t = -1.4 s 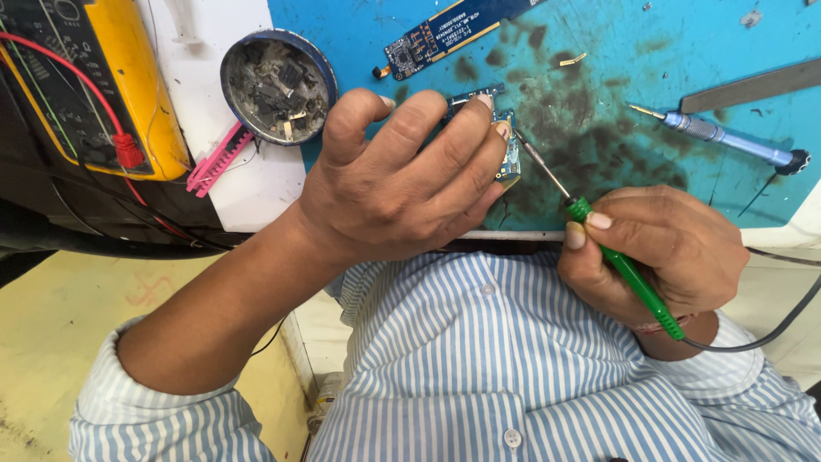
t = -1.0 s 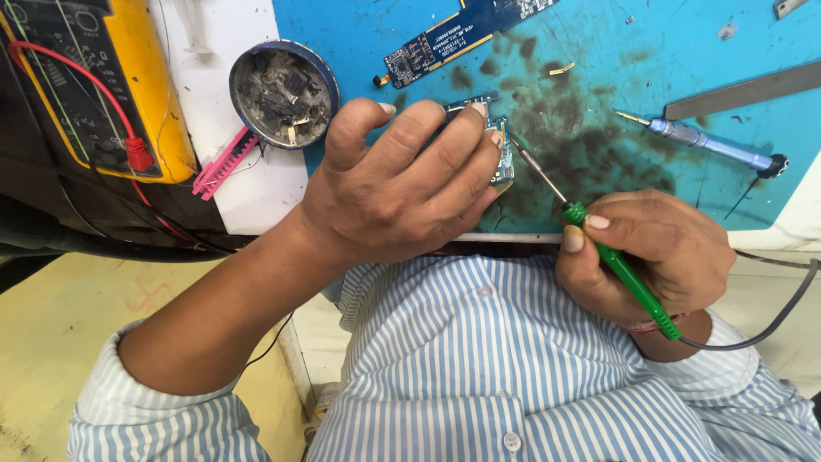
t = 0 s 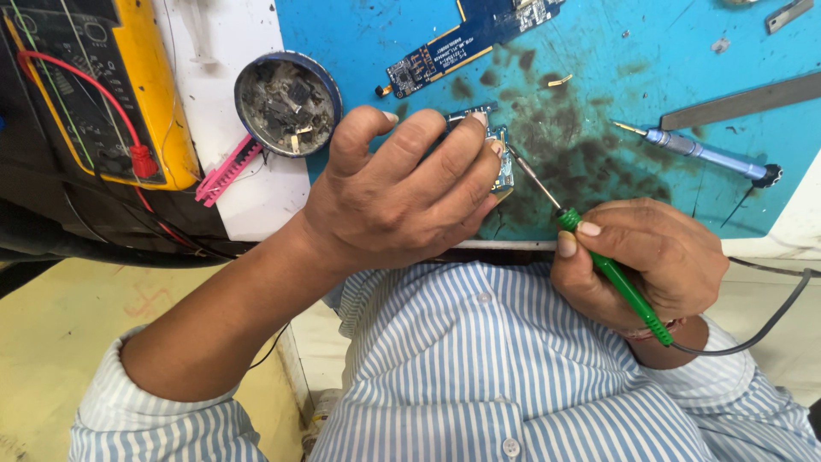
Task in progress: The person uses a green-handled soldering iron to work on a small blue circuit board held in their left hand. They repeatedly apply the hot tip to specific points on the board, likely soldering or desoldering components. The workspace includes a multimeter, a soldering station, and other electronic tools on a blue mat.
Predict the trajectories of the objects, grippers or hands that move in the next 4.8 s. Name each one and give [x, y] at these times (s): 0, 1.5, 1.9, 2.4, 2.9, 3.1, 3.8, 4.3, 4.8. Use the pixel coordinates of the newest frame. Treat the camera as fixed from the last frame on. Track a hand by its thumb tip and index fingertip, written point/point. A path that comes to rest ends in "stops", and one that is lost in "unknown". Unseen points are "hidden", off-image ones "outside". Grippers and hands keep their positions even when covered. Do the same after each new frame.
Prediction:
green-handled soldering iron: [589, 245] [591, 247] [594, 248] [593, 248] [593, 249] [592, 249] [592, 249] [592, 249] [661, 257]
right hand: [566, 226]/[596, 226] [570, 228]/[593, 223] [571, 225]/[594, 224] [569, 226]/[592, 225] [570, 227]/[591, 226] [570, 227]/[591, 226] [568, 228]/[591, 226] [569, 229]/[589, 226] [659, 244]/[685, 238]

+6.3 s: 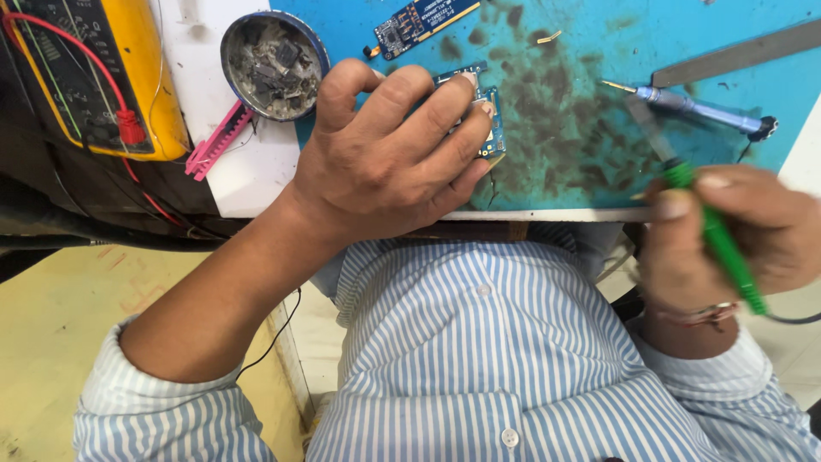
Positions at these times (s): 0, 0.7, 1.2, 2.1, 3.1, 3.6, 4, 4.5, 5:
green-handled soldering iron: [697, 205] [586, 215] [585, 214] [585, 215] [585, 215] [586, 216] [609, 207] [596, 199] [590, 200]
right hand: [680, 189]/[711, 181] [566, 202]/[594, 194] [561, 198]/[590, 194] [560, 198]/[589, 194] [562, 198]/[587, 196] [561, 199]/[589, 196] [588, 190]/[620, 180] [569, 181]/[597, 175] [562, 184]/[592, 175]

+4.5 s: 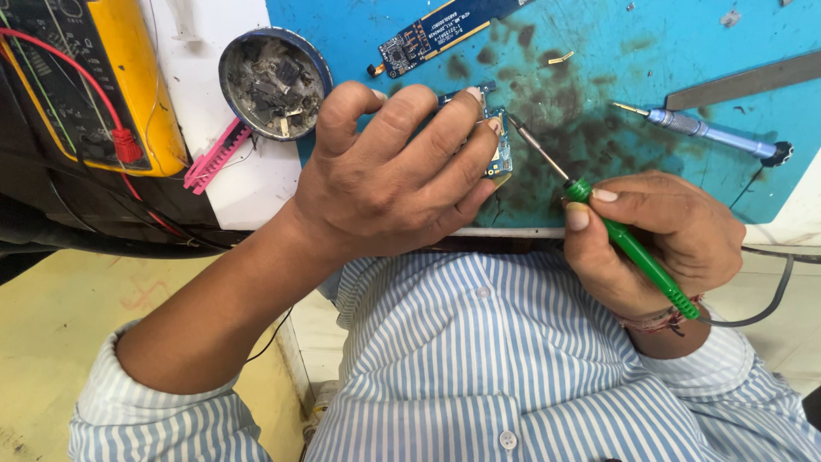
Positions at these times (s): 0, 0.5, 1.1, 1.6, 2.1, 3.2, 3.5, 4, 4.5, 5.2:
green-handled soldering iron: [604, 217] [598, 217] [614, 215] [620, 207] [634, 204] [630, 207] [615, 215] [625, 227] [596, 237] [595, 237]
small blue circuit board with cameras and metal shield: [485, 131] [484, 132] [485, 131] [474, 145] [469, 156] [482, 168] [493, 157] [513, 140] [513, 140] [522, 119]
left hand: [470, 170]/[476, 124] [468, 170]/[474, 124] [467, 169]/[473, 124] [471, 193]/[487, 118] [471, 225]/[457, 125] [479, 238]/[486, 136] [510, 232]/[466, 129] [517, 228]/[470, 129] [512, 253]/[477, 163] [504, 251]/[467, 154]
right hand: [577, 197]/[606, 192] [570, 200]/[601, 193] [597, 203]/[628, 195] [603, 191]/[627, 187] [616, 188]/[635, 178] [608, 188]/[627, 178] [597, 203]/[617, 194] [603, 214]/[625, 202] [572, 218]/[600, 216] [566, 216]/[599, 218]

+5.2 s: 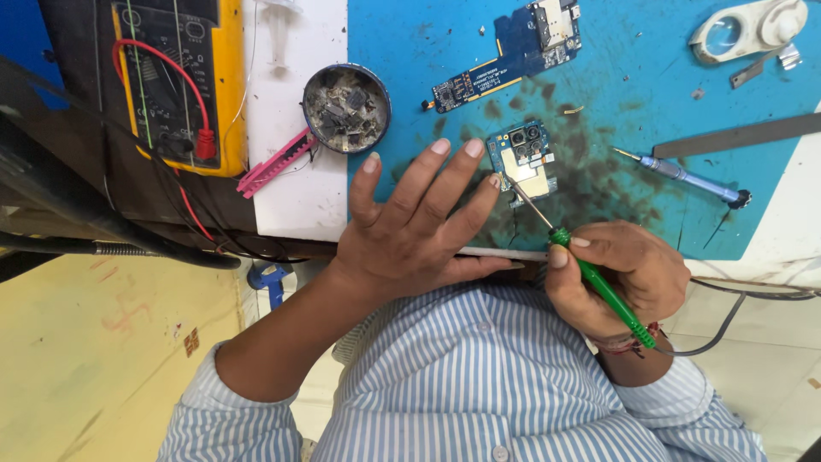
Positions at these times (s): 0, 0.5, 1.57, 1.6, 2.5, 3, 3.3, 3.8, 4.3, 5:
green-handled soldering iron: [579, 258] [577, 258] [574, 258] [574, 258] [573, 258] [581, 257] [598, 248] [597, 254] [610, 242] [598, 256]
right hand: [556, 240]/[582, 242] [553, 240]/[582, 241] [553, 239]/[578, 238] [552, 239]/[578, 239] [552, 239]/[576, 239] [560, 240]/[585, 237] [593, 237]/[615, 230] [582, 256]/[585, 240] [594, 226]/[618, 219] [572, 233]/[594, 225]

